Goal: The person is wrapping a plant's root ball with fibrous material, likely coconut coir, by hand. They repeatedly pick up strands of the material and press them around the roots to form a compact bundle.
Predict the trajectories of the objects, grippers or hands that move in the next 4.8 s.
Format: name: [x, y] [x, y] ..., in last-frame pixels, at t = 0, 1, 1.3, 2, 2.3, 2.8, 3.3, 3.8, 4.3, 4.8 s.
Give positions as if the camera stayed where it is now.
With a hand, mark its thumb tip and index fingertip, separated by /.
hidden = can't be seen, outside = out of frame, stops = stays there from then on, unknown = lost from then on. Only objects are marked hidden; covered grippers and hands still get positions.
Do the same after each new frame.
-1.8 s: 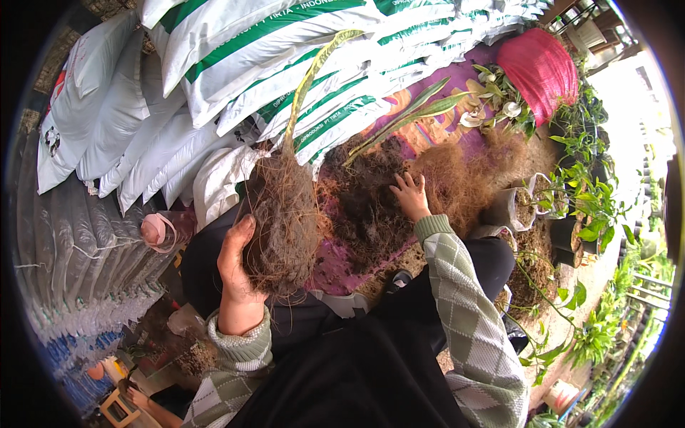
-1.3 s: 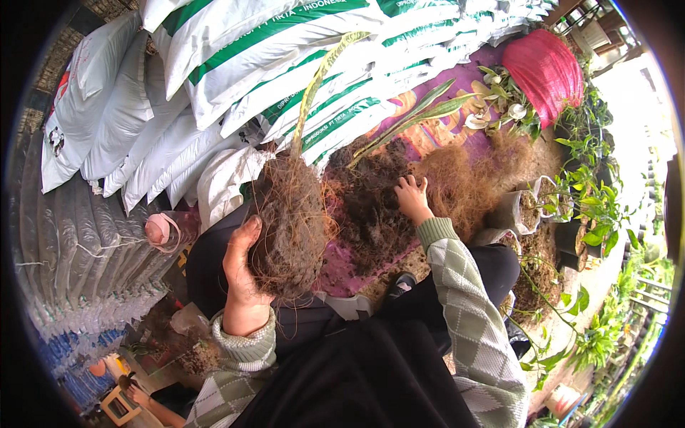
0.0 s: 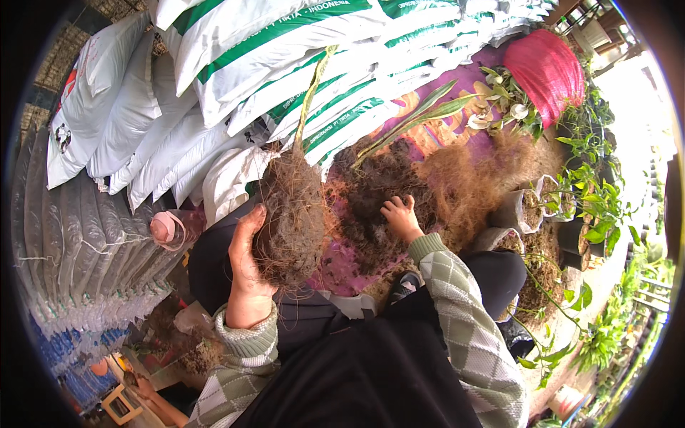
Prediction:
snake plant with soil root ball: [291, 215] [402, 198] [418, 172] [418, 176] [425, 172] [418, 172] [390, 177] [391, 180] [396, 185] [407, 183]
clump of dark soil: [392, 205] [466, 192] [495, 172] [468, 183] [468, 176] [472, 188] [467, 211] hidden hidden hidden
left hand: [248, 209]/[277, 195] [378, 177]/[407, 169] [384, 146]/[433, 143] [381, 162]/[404, 142] [412, 177]/[407, 145] [417, 176]/[410, 141] [374, 167]/[370, 133] [385, 192]/[378, 146] [378, 192]/[383, 146] [401, 201]/[392, 146]
right hand: [390, 219]/[382, 210] [473, 197]/[470, 189] [512, 187]/[521, 144] [466, 197]/[459, 162] [464, 186]/[456, 153] [476, 207]/[470, 167] [478, 222]/[471, 196] [467, 221]/[449, 184] [464, 235]/[415, 207] [461, 225]/[423, 195]

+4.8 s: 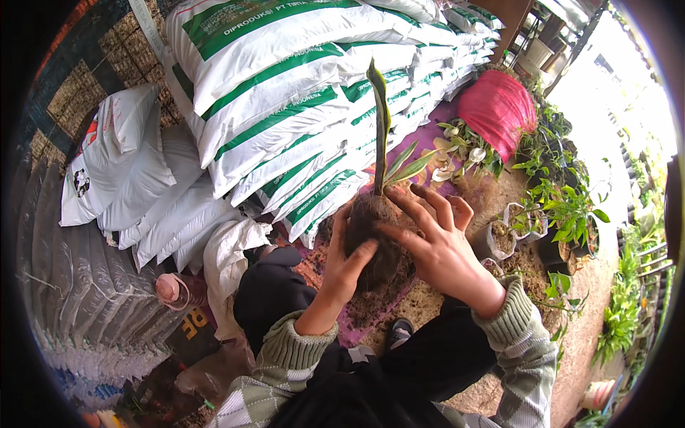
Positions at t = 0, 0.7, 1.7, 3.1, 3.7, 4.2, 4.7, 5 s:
snake plant with soil root ball: [372, 225] [369, 226] [369, 225] [374, 229] [377, 238] [385, 238] [379, 236] [378, 232]
left hand: [370, 237]/[359, 202] [391, 249]/[356, 201] [388, 254]/[350, 202] [373, 246]/[362, 201] [346, 235]/[373, 217] [364, 246]/[372, 219] [375, 248]/[368, 209] [376, 246]/[363, 208]
right hand: [418, 246]/[384, 229] [418, 242]/[388, 223] [408, 254]/[380, 239] [423, 257]/[392, 240] [440, 254]/[417, 235] [435, 259]/[402, 242] [428, 251]/[399, 234] [425, 256]/[396, 237]

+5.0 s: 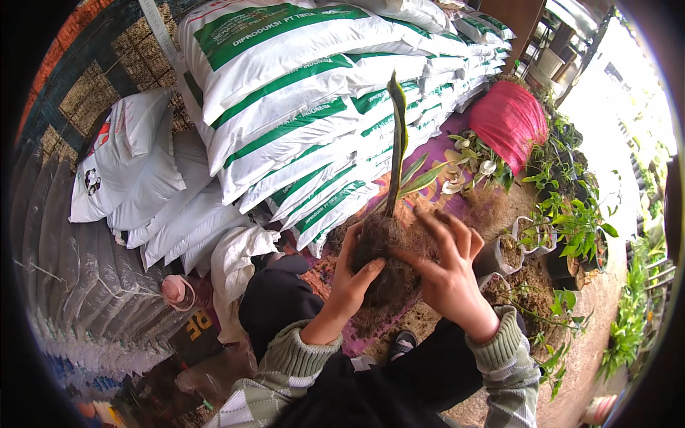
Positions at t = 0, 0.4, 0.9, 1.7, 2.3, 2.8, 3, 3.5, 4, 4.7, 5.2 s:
snake plant with soil root ball: [383, 245] [378, 242] [380, 242] [388, 246] [389, 246] [393, 251] [393, 252] [389, 250] [363, 245] [326, 255] [325, 253]
left hand: [380, 259]/[369, 220] [380, 256]/[367, 215] [399, 264]/[374, 219] [400, 266]/[372, 219] [401, 267]/[374, 221] [405, 271]/[380, 224] [404, 271]/[381, 226] [403, 269]/[378, 224] [372, 246]/[355, 219] [338, 259]/[314, 227] [340, 262]/[311, 228]
right hand: [428, 270]/[400, 250] [427, 272]/[396, 258] [424, 266]/[398, 248] [423, 264]/[396, 247] [438, 259]/[414, 238] [425, 263]/[400, 241] [434, 261]/[403, 235] [421, 265]/[392, 247] [431, 234]/[425, 213] [384, 312]/[372, 295] [364, 307]/[361, 291]

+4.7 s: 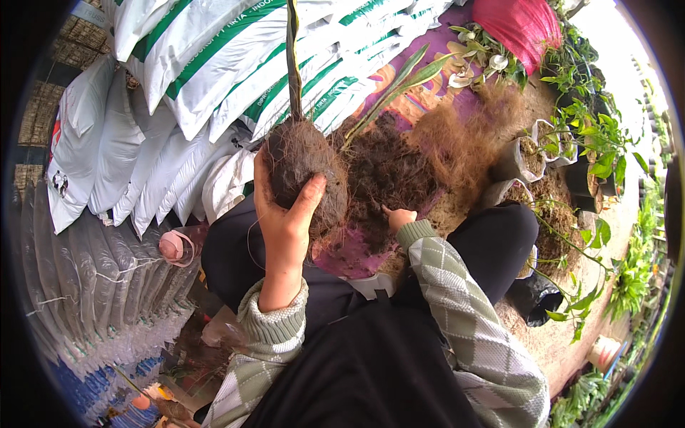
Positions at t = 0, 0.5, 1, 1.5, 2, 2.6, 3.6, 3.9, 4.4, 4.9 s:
snake plant with soil root ball: [305, 171] [303, 169] [288, 177] [292, 177] [298, 171] [319, 159] [272, 191] [290, 189] [312, 168] [303, 174]
left hand: [321, 174]/[285, 135] [324, 177]/[281, 137] [307, 185]/[262, 145] [308, 185]/[265, 146] [317, 181]/[275, 140] [338, 163]/[305, 134] [293, 205]/[248, 159] [312, 207]/[257, 156] [332, 179]/[281, 137] [323, 186]/[271, 141]
right hand: [396, 222]/[382, 203] [375, 218]/[369, 200] [383, 224]/[394, 217] [387, 190]/[382, 170] [392, 188]/[388, 184] [377, 195]/[384, 180] [394, 186]/[387, 169] [406, 173]/[398, 165] [398, 169]/[397, 169] [390, 172]/[393, 159]

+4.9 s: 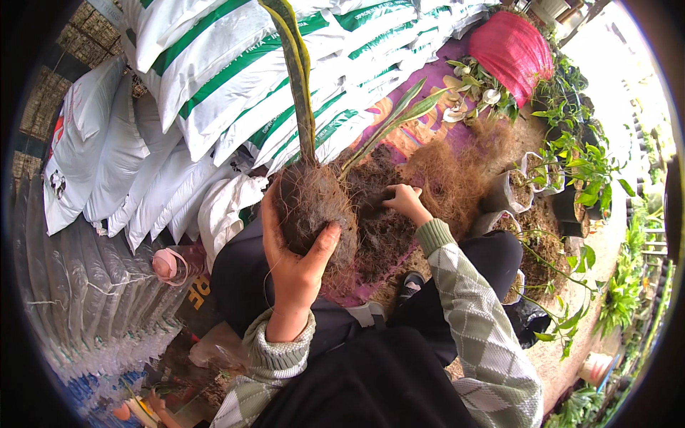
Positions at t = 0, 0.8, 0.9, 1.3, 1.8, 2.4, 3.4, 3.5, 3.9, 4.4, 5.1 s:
snake plant with soil root ball: [315, 211] [310, 216] [311, 215] [321, 208] [309, 215] hidden [303, 219] [304, 218] [306, 218] [305, 212] [310, 211]
left hand: [334, 224]/[284, 176] [335, 224]/[294, 180] [336, 223]/[295, 181] [342, 220]/[302, 176] [329, 227]/[282, 181] unknown
right hand: [384, 204]/[387, 192] [402, 203]/[406, 190] [403, 199]/[407, 186] [398, 208]/[401, 194] [395, 205]/[401, 185] [409, 183]/[414, 176] [392, 200]/[400, 187] [393, 203]/[401, 191] [393, 205]/[399, 196] [383, 209]/[389, 191] [387, 208]/[386, 200]

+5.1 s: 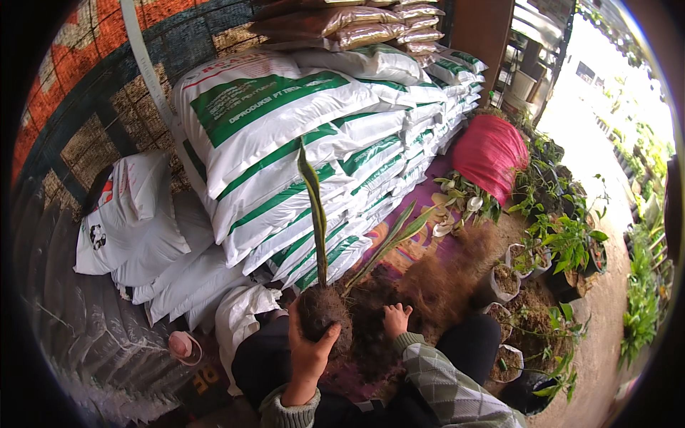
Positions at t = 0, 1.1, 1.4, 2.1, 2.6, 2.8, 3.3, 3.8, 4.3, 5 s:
snake plant with soil root ball: [323, 314] [329, 306] [332, 307] [335, 306] [333, 307] [329, 308] [330, 307] [329, 308] stops
clump of dark soil: [384, 319] [390, 310] [394, 302] [395, 315] [398, 316] [396, 317] [398, 318] [400, 315] [399, 318] [402, 312]
left hand: [336, 324]/[309, 295] [348, 315]/[321, 287] [350, 315]/[325, 289] [352, 315]/[325, 286] [350, 316]/[322, 287] [347, 317]/[320, 288] stops
right hand: [386, 318]/[385, 311] [391, 317]/[399, 300] [398, 312]/[404, 296] [390, 322]/[393, 307] [389, 322]/[394, 309] [388, 325]/[394, 311] [390, 327]/[394, 313] [394, 321]/[403, 308] [392, 324]/[397, 313] [397, 318]/[393, 305]

